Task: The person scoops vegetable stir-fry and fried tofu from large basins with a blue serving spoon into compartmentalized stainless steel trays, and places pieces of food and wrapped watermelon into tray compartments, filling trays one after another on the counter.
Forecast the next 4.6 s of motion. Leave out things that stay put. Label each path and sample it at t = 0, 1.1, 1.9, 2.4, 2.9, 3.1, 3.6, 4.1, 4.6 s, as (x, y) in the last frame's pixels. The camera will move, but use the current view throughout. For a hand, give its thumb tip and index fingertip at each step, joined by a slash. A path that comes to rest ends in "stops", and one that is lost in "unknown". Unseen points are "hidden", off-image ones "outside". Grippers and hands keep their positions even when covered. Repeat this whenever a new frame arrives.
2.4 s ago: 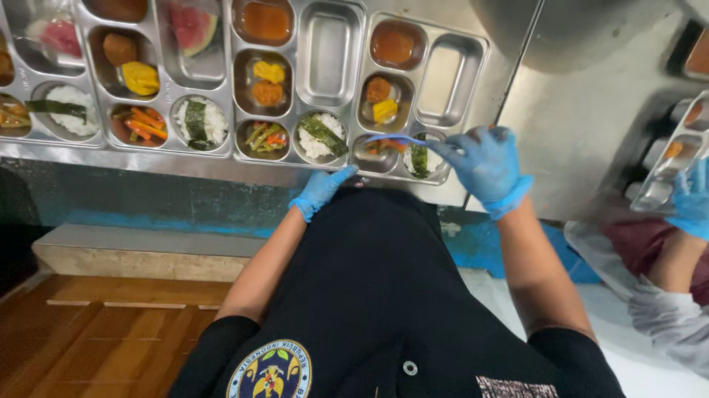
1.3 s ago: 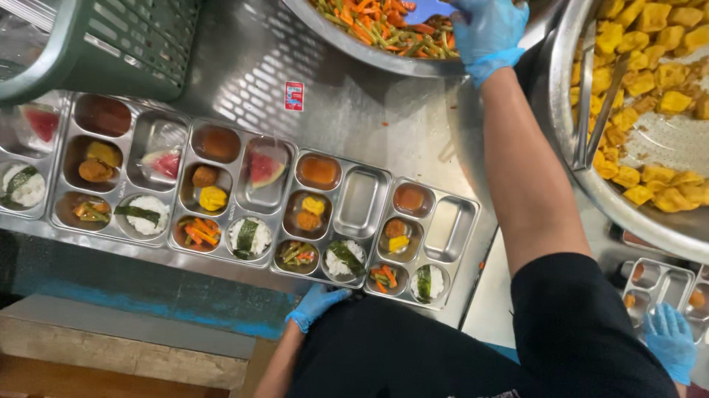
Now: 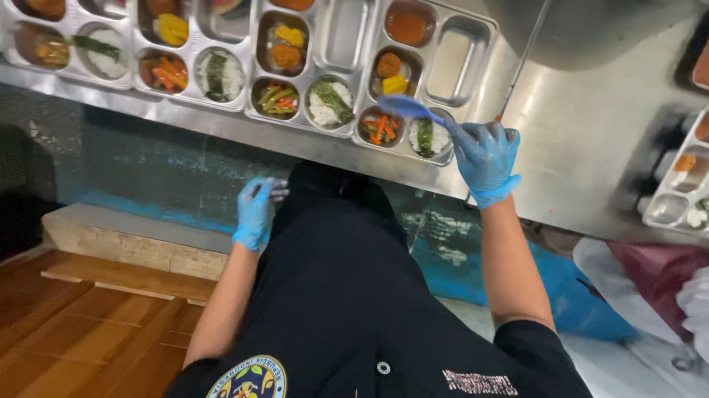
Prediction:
blue serving spoon: (419, 111) outside hidden hidden hidden hidden hidden hidden hidden
wrapped watermelon slice: hidden hidden hidden (202, 53) (363, 42) (346, 44) (354, 30) stops
wrapped watermelon slice: hidden hidden hidden outside (206, 45) (229, 72) (400, 102) (442, 66) (455, 74)
wrapped watermelon slice: hidden hidden hidden (220, 33) (208, 98) (231, 121) (361, 137) (360, 83) (445, 130)
left hand: (268, 182)/(276, 185) outside unknown
right hand: (458, 138)/(448, 120) (371, 173)/(390, 164) (324, 157)/(335, 146) (161, 67)/(197, 16) (385, 53)/(381, 43) (351, 66)/(339, 55) (401, 113)/(398, 84) (451, 75)/(453, 48) (459, 132)/(477, 105)

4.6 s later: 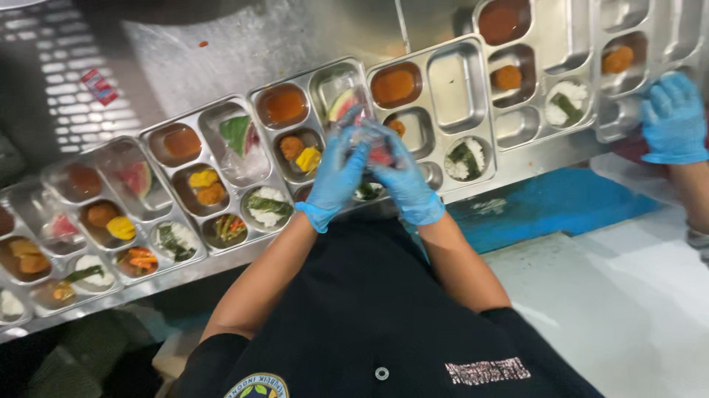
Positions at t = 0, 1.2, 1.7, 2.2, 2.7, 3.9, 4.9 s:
blue serving spoon: hidden hidden hidden outside hidden outside (190, 117)
wrapped watermelon slice: (374, 149) (178, 150) stops
steel compartment tray: (434, 119) (449, 98) (337, 125) (278, 152) (238, 170) (223, 165) (207, 157)
steel compartment tray: (316, 133) (327, 140) (95, 226) stops
scoop of vegetable stir-fry: hidden hidden hidden hidden hidden outside (186, 124)
left hand: (366, 143)/(367, 121) (327, 199)/(341, 201) (328, 208)/(340, 206) (280, 212)/(297, 208) (244, 229)/(259, 223) (249, 223)/(262, 240) (250, 215)/(265, 219)
right hand: (374, 162)/(376, 128) (476, 148)/(495, 121) (395, 170)/(405, 142) outside unknown

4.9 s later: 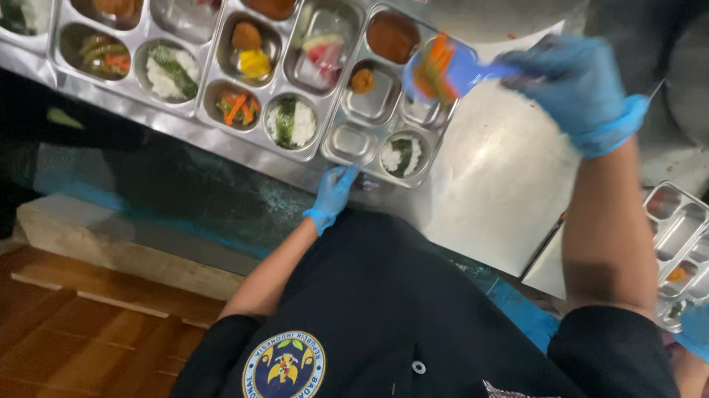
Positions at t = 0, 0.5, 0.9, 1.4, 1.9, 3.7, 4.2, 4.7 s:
blue serving spoon: (465, 73) (376, 130) (373, 139) (404, 134) (429, 118) outside hidden hidden
steel compartment tray: (393, 99) (403, 101) (401, 95) (405, 100) (350, 89) (304, 75) stops
steel compartment tray: (670, 227) (670, 227) (670, 227) (670, 227) hidden (532, 189) (460, 151) (465, 140)
scoop of vegetable stir-fry: (434, 69) (283, 120) stops
left hand: (355, 168)/(357, 181) (361, 165)/(373, 176) (359, 162)/(371, 171) (358, 168)/(361, 175) (300, 143)/(309, 151) (456, 210)/(444, 207) (399, 200)/(397, 208) (401, 188)/(402, 201)
right hand: (506, 87)/(508, 66) (424, 157)/(400, 133) (427, 165)/(408, 148) (441, 157)/(440, 136) (451, 149)/(454, 127) outside outside unknown

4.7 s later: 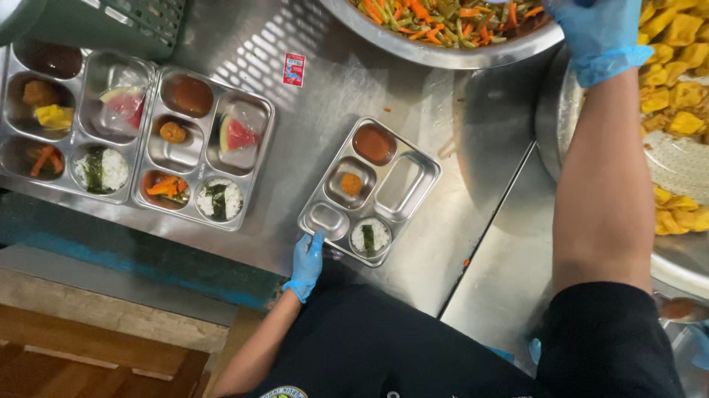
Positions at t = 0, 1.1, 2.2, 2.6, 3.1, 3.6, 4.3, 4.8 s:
blue serving spoon: hidden (298, 219) (465, 291) (454, 279) (452, 277) (466, 270) (443, 261) (410, 266)
steel compartment tray: (371, 190) (320, 181) (315, 198) stops
handful of fried tofu: hidden hidden hidden hidden (668, 16) outside (107, 156) (125, 125)
left hand: (319, 233)/(322, 245) (278, 233)/(287, 231) unknown

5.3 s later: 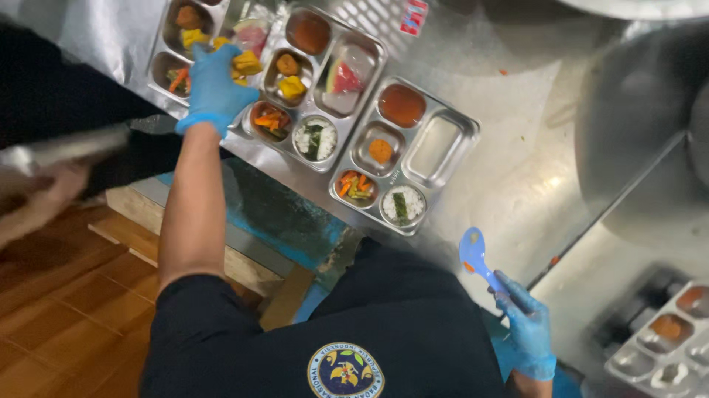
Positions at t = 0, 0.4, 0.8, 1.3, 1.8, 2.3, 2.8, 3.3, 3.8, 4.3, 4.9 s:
blue serving spoon: (480, 262) (475, 264) (483, 294) (537, 382) (553, 388) (568, 387) (556, 397) (522, 396) (516, 397) (516, 394) (530, 387)
handful of fried tofu: (240, 63) (349, 110) (375, 147) (633, 326) (648, 320) (634, 323) outside outside outside outside outside
left hand: (258, 94)/(243, 52) (342, 145)/(360, 121) (374, 175)/(393, 138) (636, 329)/(666, 331) (661, 318)/(675, 316) (648, 324)/(657, 323) outside outside outside outside outside
right hand: (497, 296)/(498, 275) (492, 301)/(494, 279) (492, 331)/(496, 312) outside/(540, 397) outside outside outside outside outside outside outside/(519, 397)

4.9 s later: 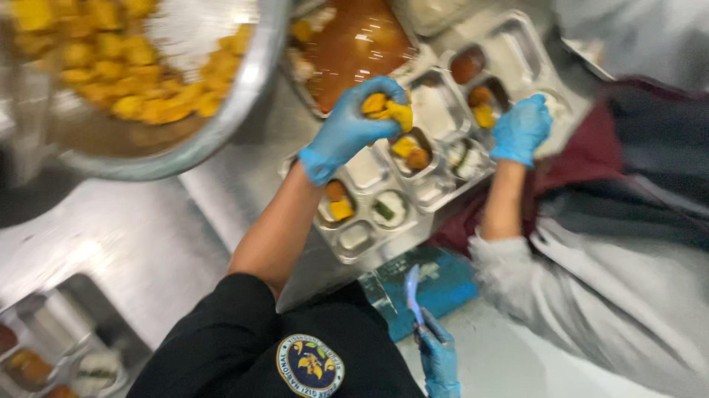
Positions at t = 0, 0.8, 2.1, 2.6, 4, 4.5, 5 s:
blue serving spoon: (414, 295) (383, 261) (338, 325) (399, 317) (356, 301) (281, 276) (46, 247)
handful of fried tofu: (388, 113) (200, 245) (246, 303) (410, 126) hidden hidden hidden
left hand: (392, 127)/(394, 106) (205, 243)/(193, 224) (253, 300)/(254, 286) (418, 140)/(413, 123) (132, 134)/(102, 87) (192, 363)/(203, 363) (168, 350)/(177, 341)
right hand: (420, 329)/(420, 310) (403, 291)/(399, 270) (360, 357)/(359, 333) (414, 349)/(414, 327) (370, 329)/(370, 306) (304, 287)/(296, 267) (89, 255)/(66, 237)

